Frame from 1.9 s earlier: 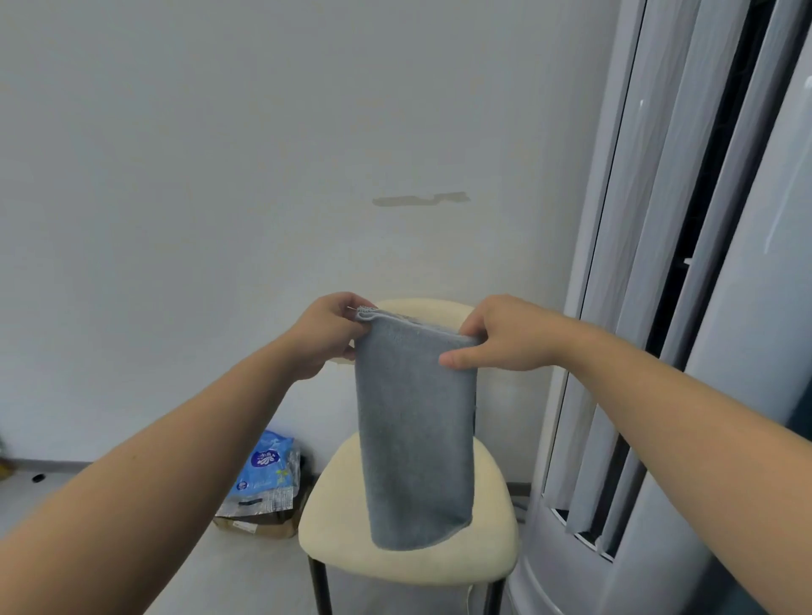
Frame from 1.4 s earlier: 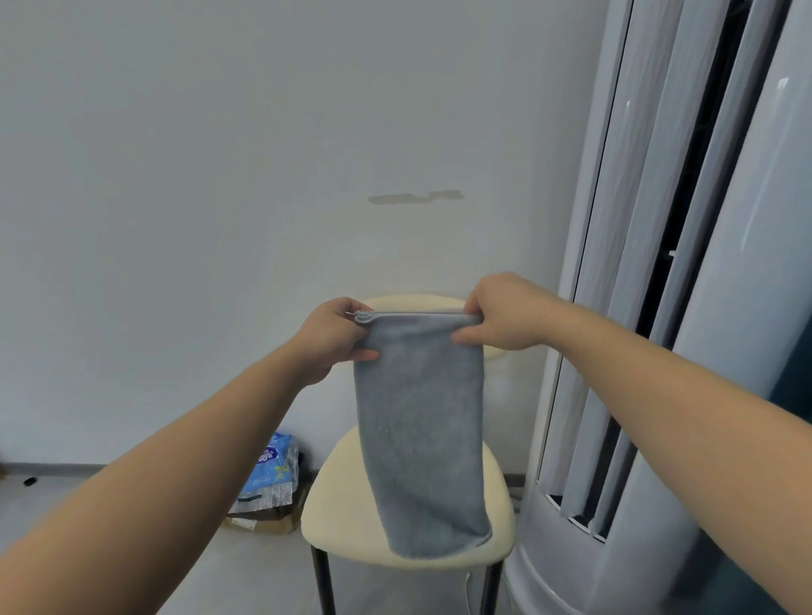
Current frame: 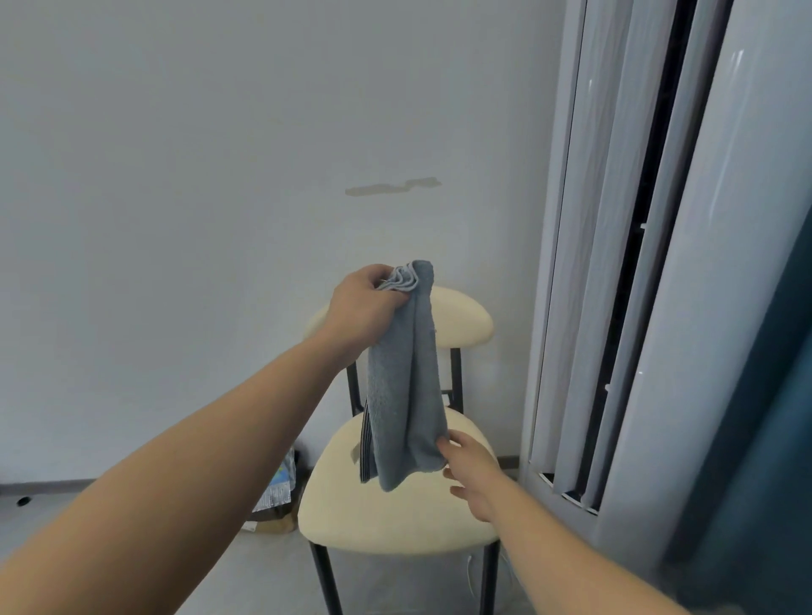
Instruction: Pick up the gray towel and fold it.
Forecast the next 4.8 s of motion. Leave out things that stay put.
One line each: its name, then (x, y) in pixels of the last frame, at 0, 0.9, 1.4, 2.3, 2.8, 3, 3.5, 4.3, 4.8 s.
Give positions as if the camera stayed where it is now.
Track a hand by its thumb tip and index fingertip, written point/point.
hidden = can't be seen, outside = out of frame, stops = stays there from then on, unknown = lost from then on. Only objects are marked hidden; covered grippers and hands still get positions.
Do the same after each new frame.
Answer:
gray towel: (406, 378) (412, 387) (388, 406) (414, 413) (399, 370) (399, 359) (411, 504) (414, 505) (417, 518)
left hand: (402, 286)/(410, 282) (378, 284)/(384, 276) (407, 322)/(419, 312) (367, 326)/(369, 330) (364, 314)/(367, 321) (366, 347)/(363, 355) (369, 558)/(360, 549) (382, 471)/(380, 468) (384, 489)/(388, 477)
right hand: (439, 436)/(438, 436) (473, 448)/(457, 442) (438, 319)/(424, 333) (440, 323)/(445, 322) (426, 313)/(422, 310) (433, 347)/(428, 339) (460, 550)/(460, 546) (447, 463)/(444, 460) (440, 486)/(442, 481)

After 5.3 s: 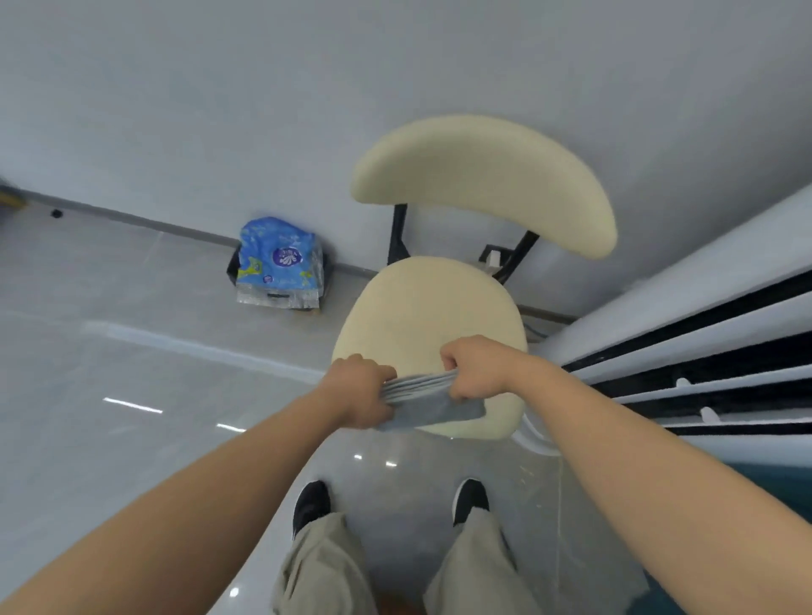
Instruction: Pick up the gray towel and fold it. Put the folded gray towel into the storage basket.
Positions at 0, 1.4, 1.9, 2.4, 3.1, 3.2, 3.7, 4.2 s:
gray towel: (428, 401) outside outside outside outside outside outside outside
left hand: (388, 408)/(390, 388) outside outside outside outside outside outside outside
right hand: (460, 392)/(458, 378) outside outside outside outside outside outside outside

